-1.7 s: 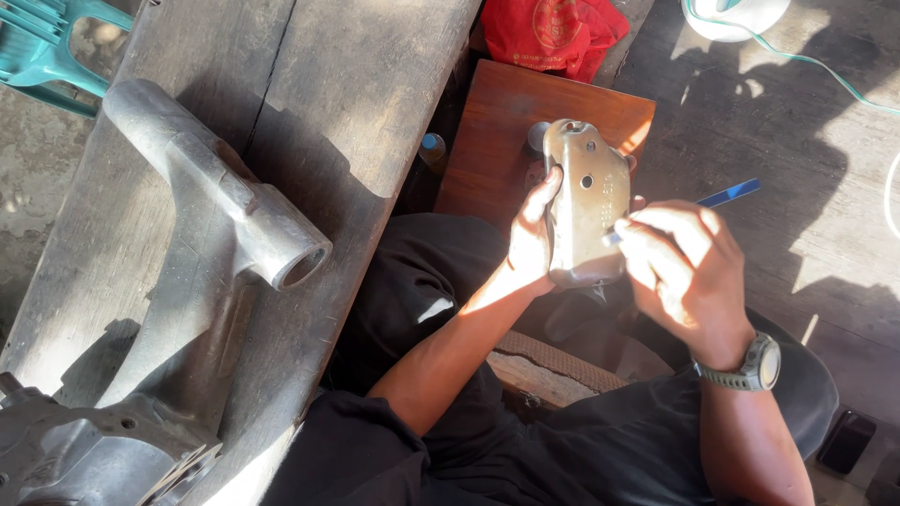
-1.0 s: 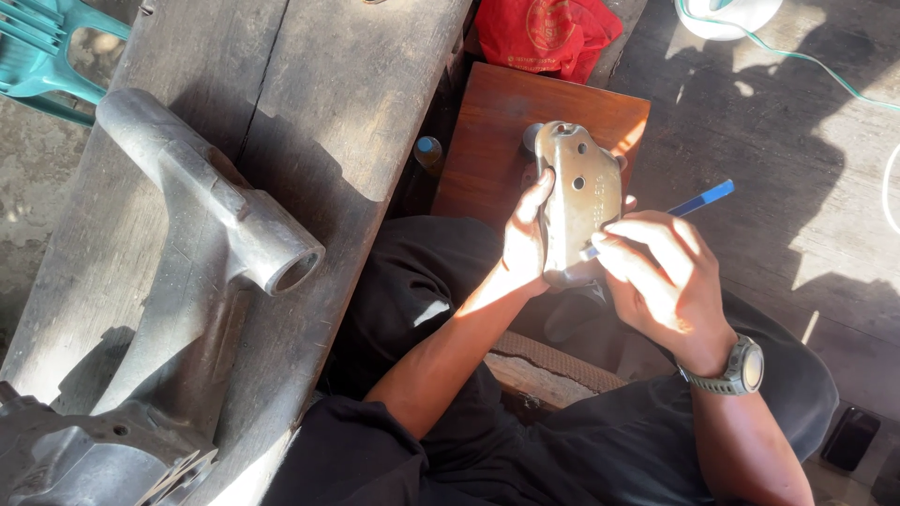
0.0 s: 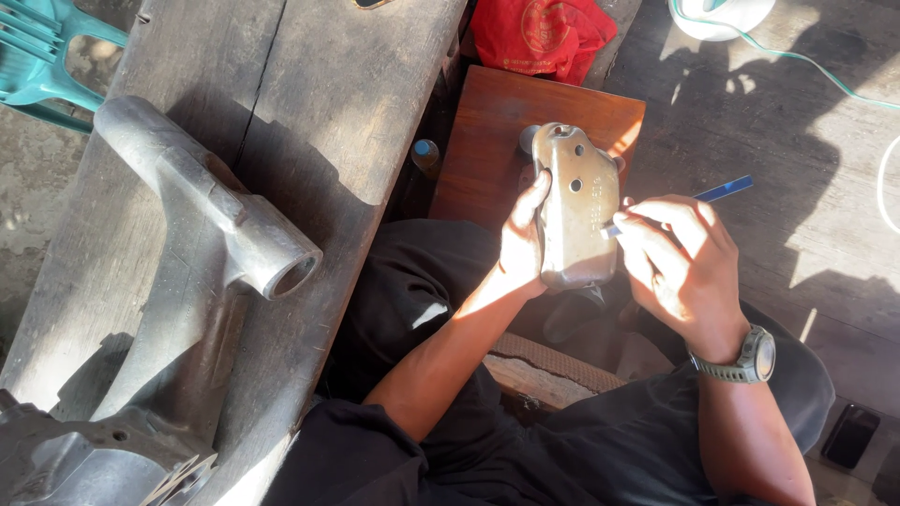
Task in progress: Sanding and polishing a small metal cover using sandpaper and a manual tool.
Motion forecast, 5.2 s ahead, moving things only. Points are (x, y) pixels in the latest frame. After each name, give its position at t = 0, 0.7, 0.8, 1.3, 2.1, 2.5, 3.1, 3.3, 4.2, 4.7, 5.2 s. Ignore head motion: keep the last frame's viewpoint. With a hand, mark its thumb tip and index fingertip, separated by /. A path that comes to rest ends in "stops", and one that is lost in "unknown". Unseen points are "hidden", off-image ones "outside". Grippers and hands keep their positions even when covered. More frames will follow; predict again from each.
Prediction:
thin blue scraping blade: (679, 207) (668, 215) (675, 214) (657, 227) (657, 226) (662, 223) (663, 224) (688, 208) (686, 219) (665, 224) (669, 223)
left hand: (546, 177)/(603, 168) (547, 166)/(611, 164) (548, 166)/(613, 165) (547, 162)/(604, 166) (547, 184)/(601, 160) (545, 170)/(603, 166) (542, 163)/(615, 168) (542, 168)/(593, 168) (547, 172)/(589, 172) (540, 174)/(584, 175) (547, 175)/(592, 173)
right hand: (626, 253)/(618, 221) (623, 260)/(616, 228) (626, 262)/(619, 228) (609, 249)/(598, 250) (610, 267)/(601, 243) (609, 258)/(599, 243) (611, 247)/(605, 248) (630, 237)/(620, 233) (630, 241)/(619, 240) (617, 248)/(606, 247) (622, 244)/(611, 244)

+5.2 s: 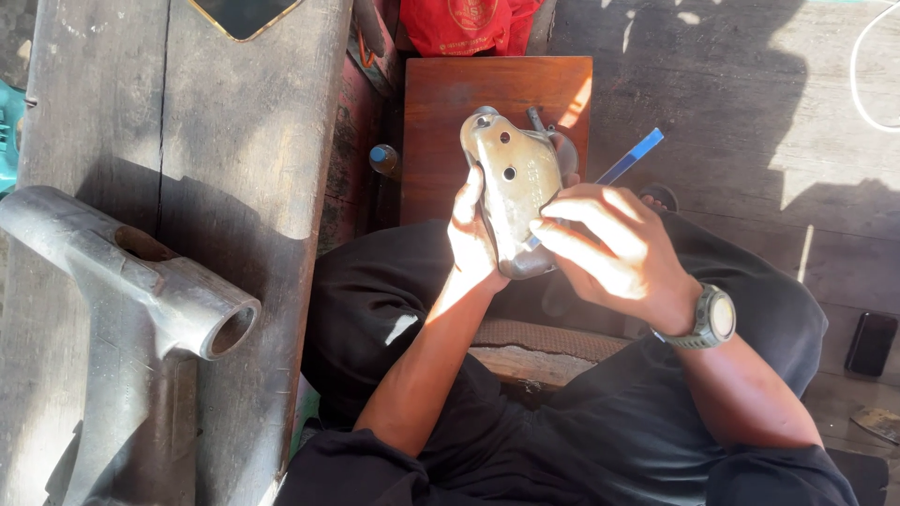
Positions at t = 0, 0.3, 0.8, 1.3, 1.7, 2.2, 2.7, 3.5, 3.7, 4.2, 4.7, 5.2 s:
thin blue scraping blade: (593, 190) (599, 189) (594, 194) (595, 190) (593, 191) (613, 174) (625, 164) (618, 170) (598, 189) (597, 186) (617, 168) (621, 173)
right hand: (553, 221)/(541, 224) (552, 226)/(543, 226) (555, 228)/(542, 227) (557, 222)/(542, 225) (554, 226)/(541, 226) (565, 215)/(553, 212) (574, 207)/(559, 203) (574, 208)/(556, 207) (557, 223)/(540, 222) (559, 220)/(541, 221) (571, 208)/(557, 207) (571, 213)/(558, 206)

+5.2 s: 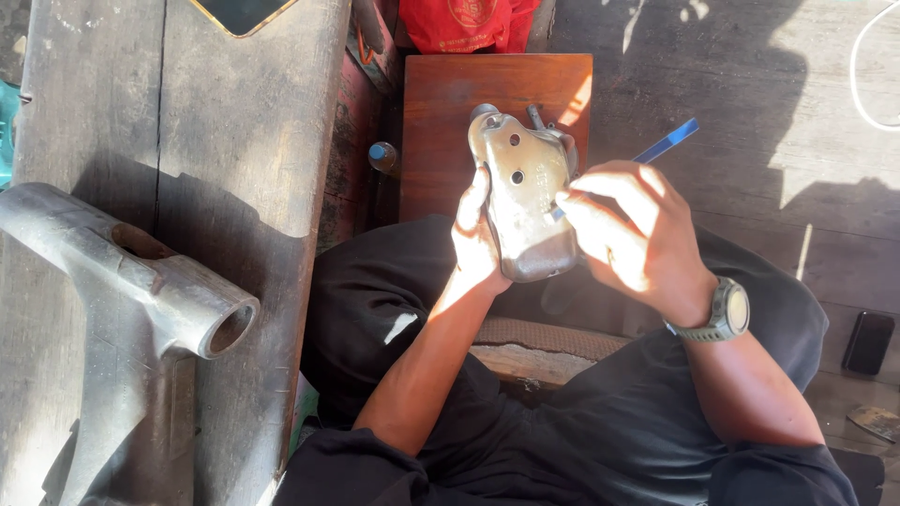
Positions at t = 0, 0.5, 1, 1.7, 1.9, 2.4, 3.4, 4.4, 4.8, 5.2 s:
small metal cover with holes: (526, 197) (524, 196) (523, 196) (529, 198) (529, 197) (526, 197) (527, 195) (535, 198) (541, 204) (544, 205)
thin blue scraping blade: (623, 171) (610, 182) (594, 188) (629, 168) (603, 184) (616, 170) (604, 180) (631, 167) (638, 172) (639, 173)
left hand: (479, 161)/(524, 157) (475, 169)/(519, 157) (474, 167)/(522, 154) (485, 166)/(531, 160) (482, 169)/(528, 159) (483, 167)/(529, 159) (486, 170)/(544, 148) (476, 176)/(529, 184) (499, 180)/(546, 189) (509, 181)/(550, 190)
right hand: (572, 212)/(559, 205) (559, 218)/(545, 216) (553, 219)/(538, 222) (576, 205)/(561, 202) (559, 220)/(545, 220) (568, 208)/(554, 207) (555, 217)/(542, 219) (572, 207)/(560, 203) (580, 213)/(568, 201) (587, 217)/(574, 197)

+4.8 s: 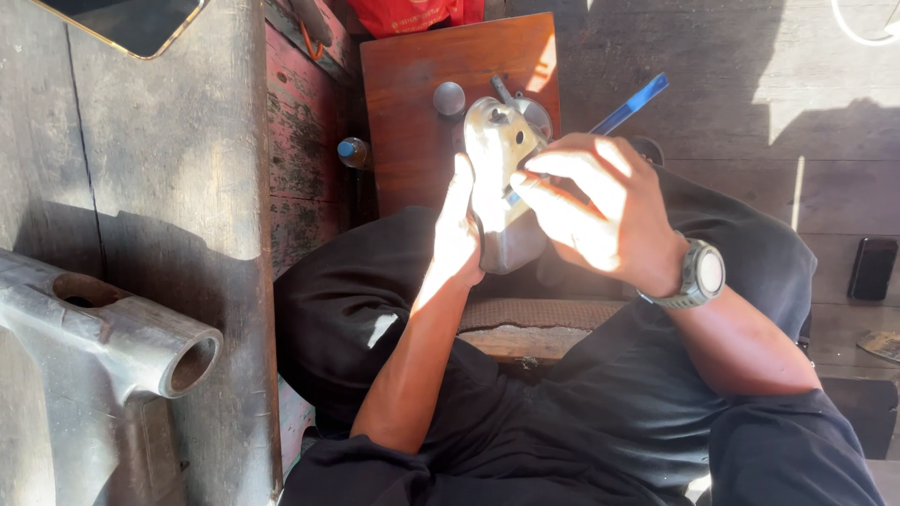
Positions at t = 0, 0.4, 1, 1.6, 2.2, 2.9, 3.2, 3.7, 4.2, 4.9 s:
thin blue scraping blade: (586, 141) (588, 142) (599, 134) (610, 124) (620, 118) (617, 129) (622, 124) (613, 129) (612, 133) (628, 120)
left hand: (456, 168)/(510, 168) (466, 168)/(515, 169) (463, 166)/(512, 162) (409, 197)/(454, 189) (403, 199)/(451, 189) (399, 197)/(450, 185) (397, 195)/(450, 183) (441, 161)/(515, 143) stops
right hand: (534, 193)/(519, 183) (541, 196)/(525, 177) (542, 172)/(532, 167) (547, 189)/(543, 147) (554, 189)/(547, 140) (549, 188)/(543, 155) (554, 185)/(548, 151) (547, 195)/(546, 154) (543, 196)/(549, 150) (560, 183)/(555, 151)

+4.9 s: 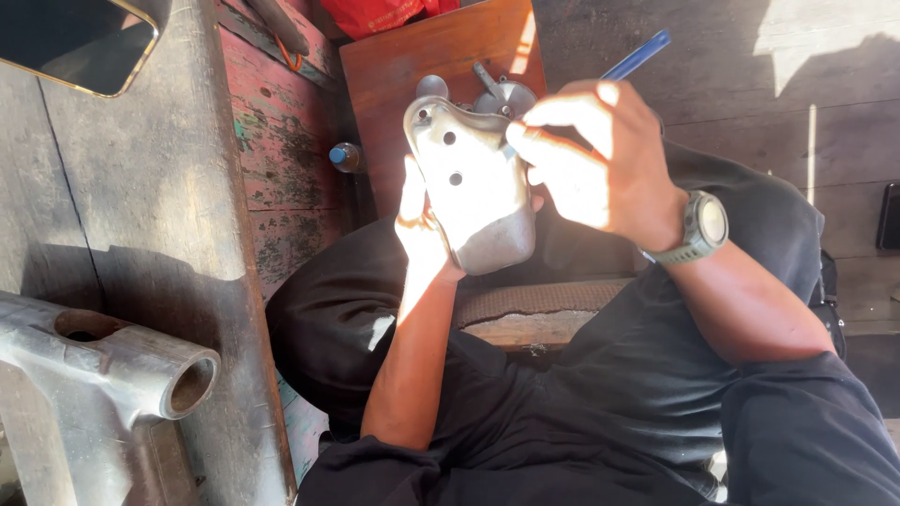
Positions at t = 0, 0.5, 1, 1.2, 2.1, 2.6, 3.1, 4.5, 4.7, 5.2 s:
small metal cover with holes: (472, 187) (473, 184) (482, 191) (496, 190) (487, 192) stops
thin blue scraping blade: (586, 96) (574, 111) (591, 88) (588, 87) (586, 85) (587, 85) (589, 80) (597, 78) stops
left hand: (411, 163)/(490, 128) (410, 165)/(492, 139) (424, 164)/(497, 143) (433, 163)/(502, 148) (426, 161)/(499, 143) (432, 163)/(504, 146) (433, 164)/(509, 143) stops
right hand: (530, 168)/(517, 136) (525, 185)/(513, 153) (534, 169)/(527, 130) (532, 172)/(526, 130) (535, 173)/(530, 138) (531, 172)/(530, 140) (536, 155)/(533, 132) (537, 157)/(540, 128) (547, 141)/(543, 124) (542, 148)/(540, 127)

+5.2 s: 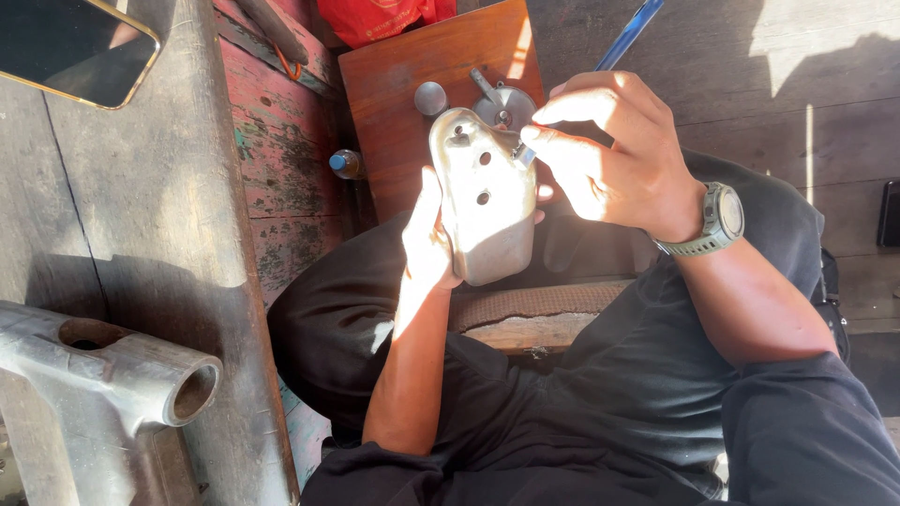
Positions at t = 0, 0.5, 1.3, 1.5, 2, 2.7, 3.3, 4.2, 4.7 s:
thin blue scraping blade: (592, 79) (592, 77) (588, 77) (579, 92) (591, 75) (589, 83) (590, 79) (575, 95) (585, 86)
right hand: (537, 151)/(534, 131) (537, 149)/(532, 132) (534, 156)/(531, 131) (528, 180)/(522, 149) (535, 154)/(531, 133) (530, 163)/(528, 139) (533, 165)/(527, 138) (525, 182)/(519, 148) (527, 164)/(522, 139)

